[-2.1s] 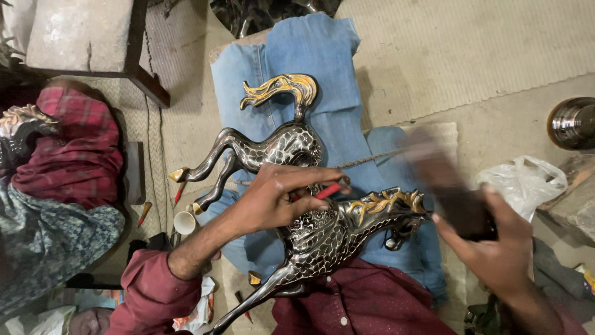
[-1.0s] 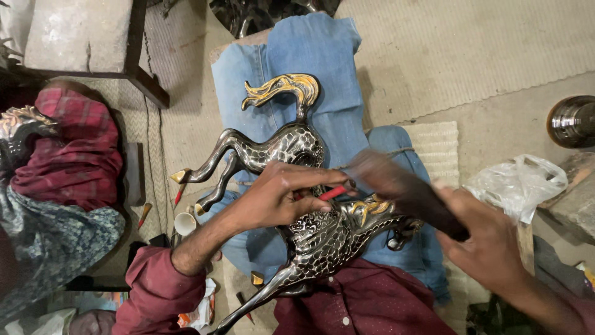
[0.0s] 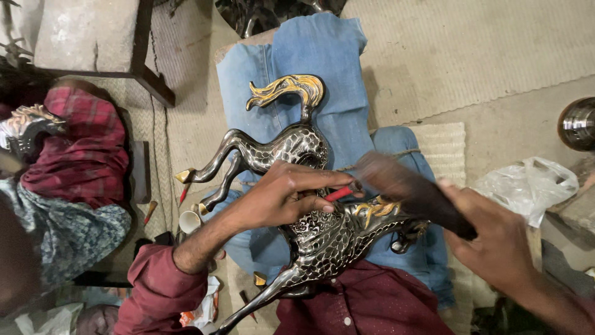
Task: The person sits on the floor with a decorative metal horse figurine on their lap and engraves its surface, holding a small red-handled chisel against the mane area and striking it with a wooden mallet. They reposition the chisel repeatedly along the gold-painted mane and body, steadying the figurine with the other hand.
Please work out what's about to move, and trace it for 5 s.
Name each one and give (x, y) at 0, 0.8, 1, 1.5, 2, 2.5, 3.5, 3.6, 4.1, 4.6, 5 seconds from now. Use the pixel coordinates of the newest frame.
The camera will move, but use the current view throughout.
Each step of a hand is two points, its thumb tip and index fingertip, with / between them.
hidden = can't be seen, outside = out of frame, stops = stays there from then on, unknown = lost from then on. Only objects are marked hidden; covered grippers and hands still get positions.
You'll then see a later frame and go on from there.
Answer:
small red-handled chisel: (337, 194) (337, 183) (336, 185) (304, 179) (318, 196) (317, 198) (321, 200) (321, 199) (323, 197) (323, 187) (324, 191)
dark wooden mallet: (416, 194) (407, 183) (408, 184) (448, 168) (548, 176) (405, 186) (403, 194) (439, 171) (410, 189) (470, 153) (397, 183)
left hand: (333, 212)/(352, 178) (338, 202)/(349, 160) (336, 205)/(348, 164) (312, 195)/(305, 158) (319, 211)/(328, 178) (319, 212)/(327, 180) (319, 217)/(334, 186) (317, 216)/(336, 183) (319, 217)/(336, 183) (322, 205)/(334, 164) (325, 208)/(333, 171)
right hand: (445, 231)/(444, 182) (442, 221)/(441, 170) (439, 217)/(449, 171) (432, 213)/(467, 162) (458, 205)/(482, 199) (428, 223)/(422, 166) (439, 221)/(428, 169) (438, 222)/(436, 164) (444, 220)/(437, 164) (433, 207)/(455, 156) (436, 212)/(426, 161)

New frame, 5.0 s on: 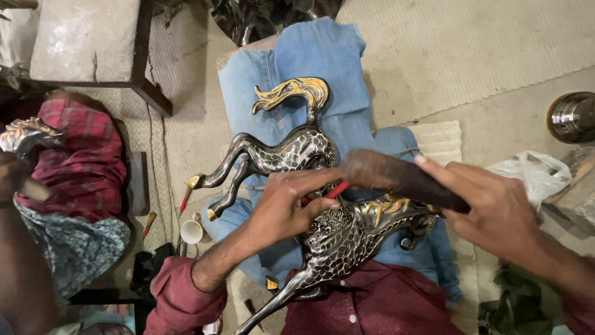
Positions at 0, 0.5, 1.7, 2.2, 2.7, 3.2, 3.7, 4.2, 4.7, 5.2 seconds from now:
small red-handled chisel: (337, 190) (305, 185) (315, 205) (319, 202) (320, 202) (320, 202) (322, 192) (325, 193) (278, 205) (289, 217)
dark wooden mallet: (406, 180) (420, 165) (385, 190) (412, 183) (436, 170) (411, 184) (500, 133) (421, 158) (375, 177) (353, 179)
left hand: (338, 207)/(346, 170) (315, 202)/(306, 165) (322, 215)/(322, 191) (320, 221)/(329, 187) (320, 220)/(330, 186) (320, 217)/(331, 186) (325, 208)/(336, 172) (325, 211)/(332, 173) (292, 214)/(261, 193) (298, 217)/(289, 205)
right hand: (445, 206)/(434, 156) (441, 201)/(438, 141) (430, 211)/(420, 160) (435, 212)/(433, 162) (435, 211)/(432, 154) (452, 206)/(432, 155) (444, 195)/(460, 167) (436, 203)/(426, 145) (429, 198)/(379, 154) (373, 183)/(299, 173)

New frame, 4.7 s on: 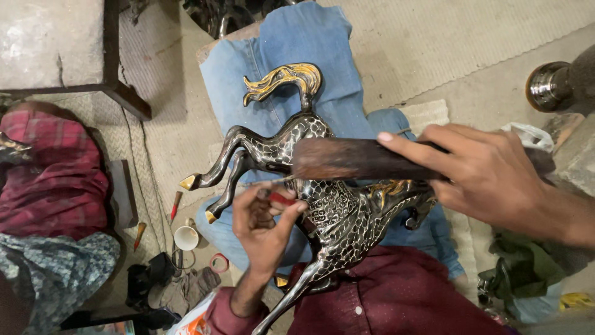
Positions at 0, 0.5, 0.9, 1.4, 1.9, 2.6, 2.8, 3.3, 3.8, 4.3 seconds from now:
small red-handled chisel: (283, 199) (294, 210) (301, 215) (300, 215) (297, 210) (292, 202) (287, 198) (290, 198) (237, 219) (219, 307)
dark wooden mallet: (381, 159) (369, 160) (370, 157) (351, 166) (371, 161) (333, 157) (346, 155) (348, 141) (437, 87) (460, 184)
left hand: (297, 207)/(263, 188) (303, 210)/(292, 198) (301, 211)/(294, 202) (302, 212)/(293, 203) (295, 215)/(279, 198) (307, 208)/(300, 196) (300, 199)/(289, 188) (303, 203)/(290, 190) (252, 222)/(227, 207) (238, 307)/(215, 294)
right hand: (436, 175)/(386, 135) (386, 164)/(311, 161) (383, 169)/(301, 157) (393, 166)/(303, 148) (392, 159)/(312, 159) (403, 160)/(318, 141) (415, 160)/(323, 136) (405, 164)/(308, 123) (456, 118)/(475, 51) (440, 192)/(466, 156)

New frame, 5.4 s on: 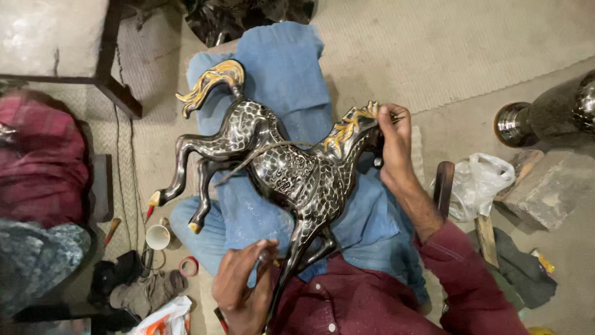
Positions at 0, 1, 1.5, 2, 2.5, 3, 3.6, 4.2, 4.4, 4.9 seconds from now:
black and gold metal horse figurine: (284, 172) (280, 174) (260, 169) (258, 154) stops
small red-handled chisel: (270, 257) (174, 306) (155, 200) (293, 171) (307, 166) (315, 166) stops
dark wooden mallet: (443, 194) (443, 194) (443, 194) (443, 192) (470, 135) (399, 98) (403, 101) (393, 100) (388, 109) (390, 110)
left hand: (268, 260)/(257, 247) (177, 296)/(169, 295) (131, 224)/(150, 204) (300, 182)/(293, 152) (311, 176)/(306, 146) (317, 177)/(316, 150) stops
right hand: (382, 99)/(380, 98) (378, 173)/(389, 158) (373, 215)/(373, 196) (417, 222)/(440, 193) (449, 188)/(473, 158) (403, 168)/(416, 121) (397, 165)/(394, 121) (396, 171)/(386, 118) (397, 173)/(381, 126) (397, 176)/(384, 122)

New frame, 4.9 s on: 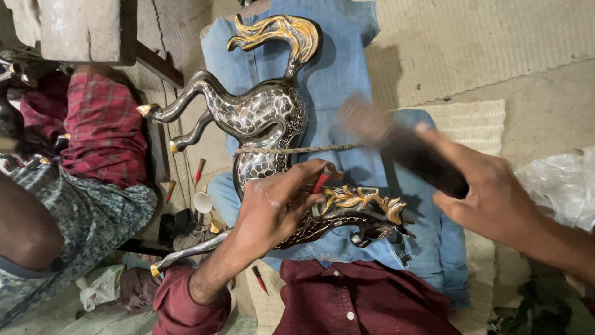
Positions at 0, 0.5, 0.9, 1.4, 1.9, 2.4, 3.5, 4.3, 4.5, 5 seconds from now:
small red-handled chisel: (320, 183) (314, 178) (318, 177) (286, 181) (307, 190) (314, 197) stops
dark wooden mallet: (406, 149) (396, 159) (389, 154) (438, 144) (463, 134) (521, 148) (392, 183) stops
left hand: (320, 198)/(322, 164) (317, 191)/(316, 159) (317, 187)/(318, 158) (297, 188)/(281, 156) (312, 199)/(306, 168) (318, 207)/(319, 178) stops
right hand: (437, 195)/(426, 126) (434, 181)/(413, 133) (436, 180)/(408, 141) (439, 191)/(454, 135) (436, 214)/(477, 171) (439, 210)/(473, 172) (438, 200)/(427, 164) (436, 201)/(410, 153) (433, 201)/(412, 152) (445, 201)/(416, 157)

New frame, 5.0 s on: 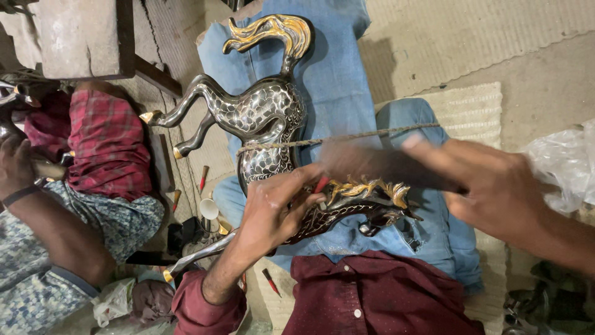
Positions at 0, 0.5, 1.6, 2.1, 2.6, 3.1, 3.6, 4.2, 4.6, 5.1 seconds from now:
small red-handled chisel: (321, 185) (317, 171) (300, 188) (312, 197) (311, 193) (313, 191) (314, 192) (314, 193) (311, 180) (314, 181)
dark wooden mallet: (395, 165) (423, 125) (482, 172) (437, 170) (413, 157) (399, 169) (400, 163) (392, 174) (406, 151) (389, 157)
left hand: (322, 197)/(322, 165) (316, 182)/(315, 147) (305, 196)/(298, 165) (316, 207)/(320, 179) (314, 204)/(317, 173) (317, 205)/(318, 171) (316, 208)/(317, 173) (315, 206)/(315, 173) (312, 193)/(310, 159) (316, 198)/(316, 160)
right hand: (449, 183)/(417, 141) (446, 166)/(457, 103) (419, 190)/(432, 187) (443, 195)/(469, 157) (440, 200)/(444, 141) (438, 199)/(422, 145) (439, 194)/(422, 143) (456, 191)/(411, 147) (450, 175)/(441, 124) (452, 182)/(413, 139)

